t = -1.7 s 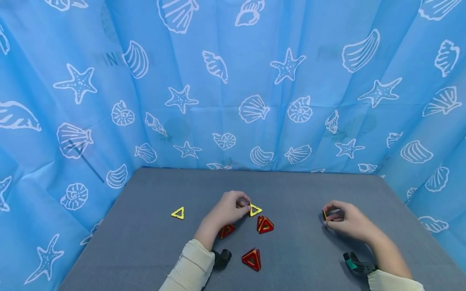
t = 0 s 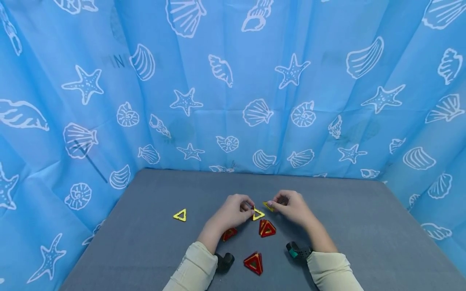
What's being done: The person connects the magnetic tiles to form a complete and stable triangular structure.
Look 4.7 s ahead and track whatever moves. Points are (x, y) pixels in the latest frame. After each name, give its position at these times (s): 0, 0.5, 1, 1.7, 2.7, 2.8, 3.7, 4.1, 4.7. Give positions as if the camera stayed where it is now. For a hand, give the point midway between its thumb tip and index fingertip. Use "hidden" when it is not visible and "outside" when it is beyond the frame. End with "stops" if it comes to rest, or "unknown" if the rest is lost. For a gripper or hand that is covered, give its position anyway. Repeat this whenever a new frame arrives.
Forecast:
yellow and red triangular magnetic tile: (269, 206) (261, 209) stops
left hand: (258, 209) (260, 210) (260, 210) (261, 210) (258, 206) (255, 204) (197, 203) (183, 219) (188, 214)
right hand: (275, 203) (267, 205) (266, 206) (264, 211) (268, 213) stops

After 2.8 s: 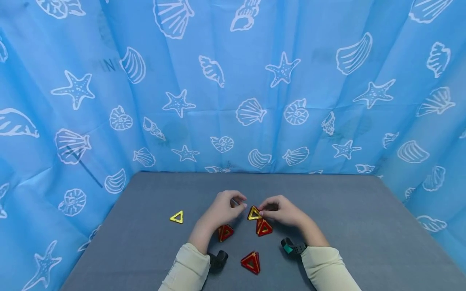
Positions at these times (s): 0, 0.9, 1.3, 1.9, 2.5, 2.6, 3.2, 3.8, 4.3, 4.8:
yellow and red triangular magnetic tile: (178, 217) (178, 217) (177, 217) (182, 213) (188, 208) (190, 208) (222, 209) (251, 215) stops
left hand: (251, 203) (192, 204) (179, 221) (184, 215) (189, 208) (192, 208) (225, 209) (251, 215) (255, 212) (255, 210)

